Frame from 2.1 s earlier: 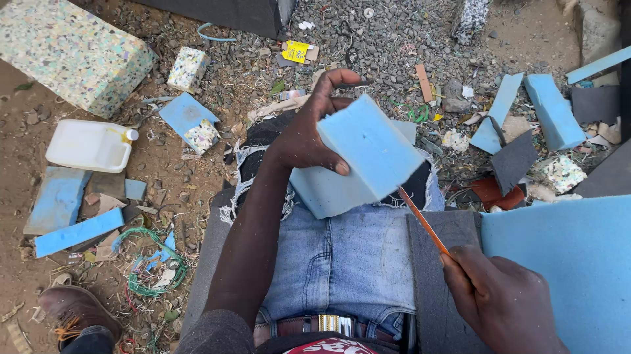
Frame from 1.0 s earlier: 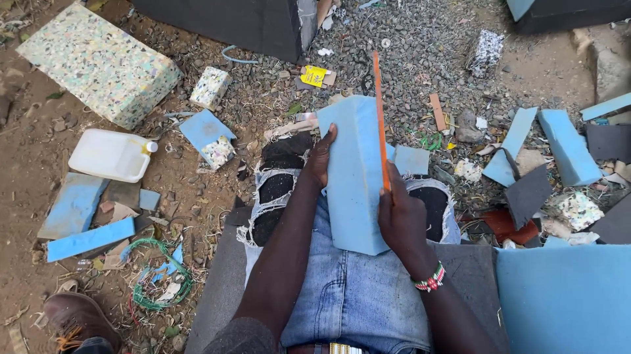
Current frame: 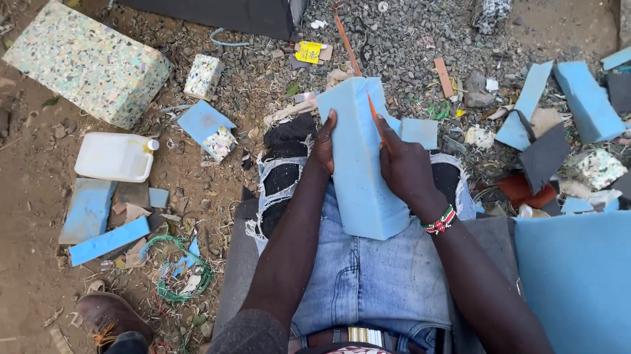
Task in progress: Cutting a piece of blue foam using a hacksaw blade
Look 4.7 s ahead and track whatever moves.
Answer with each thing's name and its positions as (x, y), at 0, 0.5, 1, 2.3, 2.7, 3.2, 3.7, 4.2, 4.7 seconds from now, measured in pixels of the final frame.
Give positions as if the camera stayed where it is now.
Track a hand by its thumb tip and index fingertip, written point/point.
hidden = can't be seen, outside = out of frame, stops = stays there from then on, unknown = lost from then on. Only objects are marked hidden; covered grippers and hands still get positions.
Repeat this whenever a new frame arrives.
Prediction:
orange hacksaw blade: (362, 84) (366, 109) (381, 99) (388, 164) (388, 178) (425, 215) (407, 225) (480, 202) (490, 151)
blue foam block: (363, 159) (359, 154) (369, 143) (351, 132) (344, 131) (352, 122) (338, 124) (341, 108) (447, 176)
left hand: (338, 112)/(352, 109) (327, 109)/(343, 105) (367, 127)/(371, 128) (336, 123)/(343, 117) (329, 119)/(341, 115) (331, 115)/(339, 108) (307, 112)/(322, 107) (322, 111)/(327, 102) (431, 208)/(430, 70)
right hand: (385, 146)/(374, 115) (390, 159)/(378, 130) (399, 142)/(390, 119) (409, 206)/(397, 180) (418, 227)/(401, 200) (446, 256)/(438, 224) (429, 292)/(425, 256) (480, 299)/(483, 279) (425, 220)/(410, 210)

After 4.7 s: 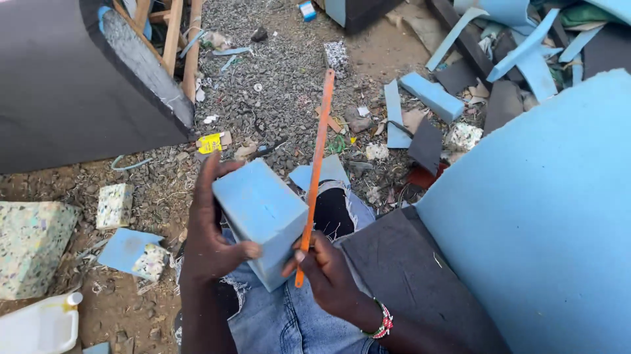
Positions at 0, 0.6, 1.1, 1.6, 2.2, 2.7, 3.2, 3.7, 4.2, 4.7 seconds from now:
orange hacksaw blade: (317, 177) (342, 165) (298, 199) (265, 193) (295, 234) (291, 271) (266, 260) (258, 262) (311, 304) (261, 254)
blue foam block: (264, 218) (268, 210) (264, 215) (264, 215) (237, 211) (209, 225) (226, 235) (232, 239) (235, 245) (238, 232)
left hand: (255, 251)/(215, 153) (301, 218)/(265, 186) (295, 227)/(263, 198) (290, 228)/(256, 199) (243, 213)/(215, 190) (188, 214)/(168, 201) (208, 235)/(207, 205) (205, 245)/(206, 206) (204, 243)/(200, 230) (215, 231)/(220, 211)
right hand: (297, 253)/(290, 250) (370, 257)/(368, 225) (363, 272)/(350, 245) (327, 249)/(306, 224) (358, 288)/(332, 262) (354, 315)/(332, 288) (324, 306)/(300, 289) (313, 306)/(286, 288) outside/(357, 338) (312, 291)/(289, 276)

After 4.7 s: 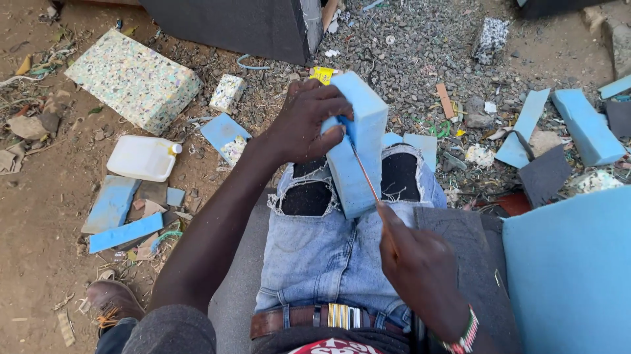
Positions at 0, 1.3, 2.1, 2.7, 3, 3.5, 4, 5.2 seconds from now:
orange hacksaw blade: (365, 173) (375, 233) (353, 163) (373, 209) (367, 212) (365, 184) (362, 177) (363, 176)
blue foam block: (355, 146) (341, 148) (349, 143) (352, 145) (350, 144) (357, 147) (353, 150) (340, 151)
left hand: (340, 134)/(350, 121) (325, 121)/(303, 125) (337, 128)/(343, 132) (334, 127)/(348, 123) (333, 134)/(337, 118) (344, 131)/(351, 130) (341, 128)/(349, 127) (373, 110)/(371, 118)
right hand: (388, 229)/(378, 204) (397, 290)/(396, 266) (365, 189)/(356, 169) (396, 274)/(389, 251) (383, 284)/(380, 255) (374, 220)/(369, 201) (372, 199)/(362, 187) (367, 199)/(363, 188)

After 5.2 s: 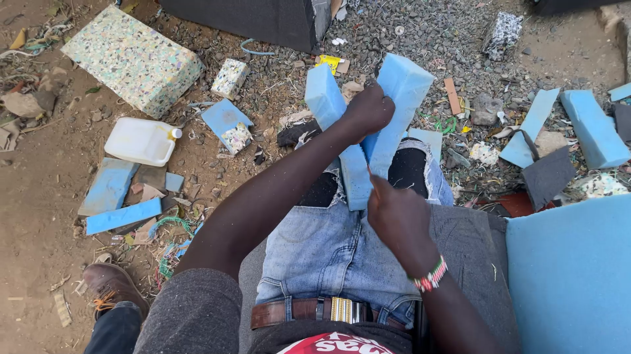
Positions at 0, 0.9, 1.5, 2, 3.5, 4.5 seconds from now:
orange hacksaw blade: (370, 170) (378, 217) (365, 175) (374, 217) (424, 261) (362, 103)
blue foam block: (345, 143) (337, 144) (328, 133) (324, 134) (305, 137) (299, 138)
left hand: (382, 102)/(379, 110) (386, 100)/(377, 93) (388, 120)/(382, 91) (394, 119)/(381, 90) (388, 151)/(372, 105) (373, 157)/(357, 149)
right hand: (373, 194)/(369, 183) (391, 275)/(386, 251) (369, 195)/(365, 177) (383, 267)/(379, 240) (492, 336)/(476, 298) (386, 202)/(408, 181)

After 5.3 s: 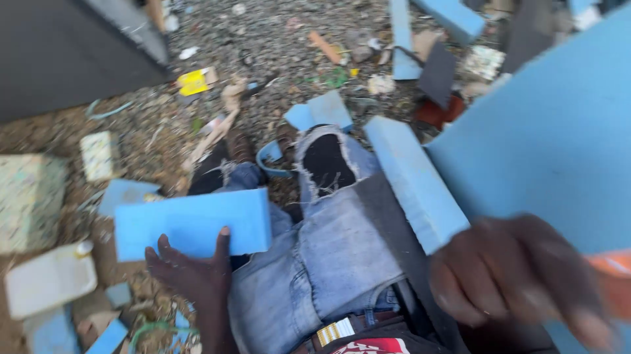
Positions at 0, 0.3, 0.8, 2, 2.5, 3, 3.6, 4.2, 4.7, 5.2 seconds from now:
orange hacksaw blade: (611, 275) hidden hidden (242, 124) (250, 132) (319, 134) (341, 169) (367, 162) (296, 165) (255, 150)
blue foam block: (192, 226) (200, 219) (242, 147) (246, 164) (254, 171) (272, 168) (263, 195) (258, 209) (260, 169) (273, 168)
left hand: (226, 232)/(160, 239) (241, 229)/(155, 235) (236, 174)/(200, 161) (217, 156)/(226, 150) (193, 112)/(190, 98) (214, 126)/(228, 115) (194, 155)/(223, 145) (177, 162)/(218, 134) (184, 139)/(195, 125) (204, 120)/(213, 118)
right hand: (528, 223)/(484, 246) (417, 194)/(405, 220) (377, 175)/(362, 191) (275, 196)/(279, 194) (273, 198)/(280, 188) (340, 198)/(327, 191) (365, 230)/(350, 221) (378, 225)/(365, 210) (323, 224)/(315, 210) (291, 209)/(281, 180)

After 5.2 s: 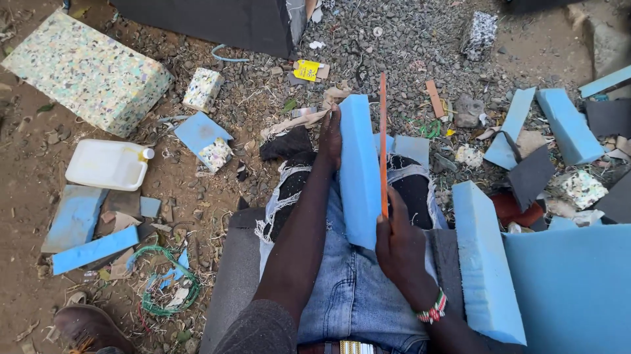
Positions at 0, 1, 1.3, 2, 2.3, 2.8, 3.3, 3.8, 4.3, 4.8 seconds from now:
orange hacksaw blade: (384, 149) (344, 82) (347, 87) (349, 103) (351, 110) (354, 122) (365, 126) (360, 118) (348, 112) (347, 125)
blue foam block: (360, 172) (357, 173) (356, 173) (355, 173) (355, 174) (355, 172) (354, 163) (355, 154) (345, 153) (343, 153)
left hand: (335, 102)/(334, 104) (329, 102)/(339, 107) (330, 102)/(340, 112) (327, 103)/(338, 116) (328, 102)/(339, 118) (329, 102)/(338, 117) (344, 117)/(344, 126) (347, 119)/(356, 136) (328, 93)/(338, 107) (323, 96)/(338, 114)
right hand: (385, 215)/(389, 186) (359, 138)/(352, 112) (363, 151)/(355, 125) (368, 169)/(360, 143) (372, 178)/(362, 150) (374, 191)/(365, 164) (377, 179)/(373, 154) (374, 172)/(367, 148) (366, 170)/(358, 147) (367, 190)/(358, 166)

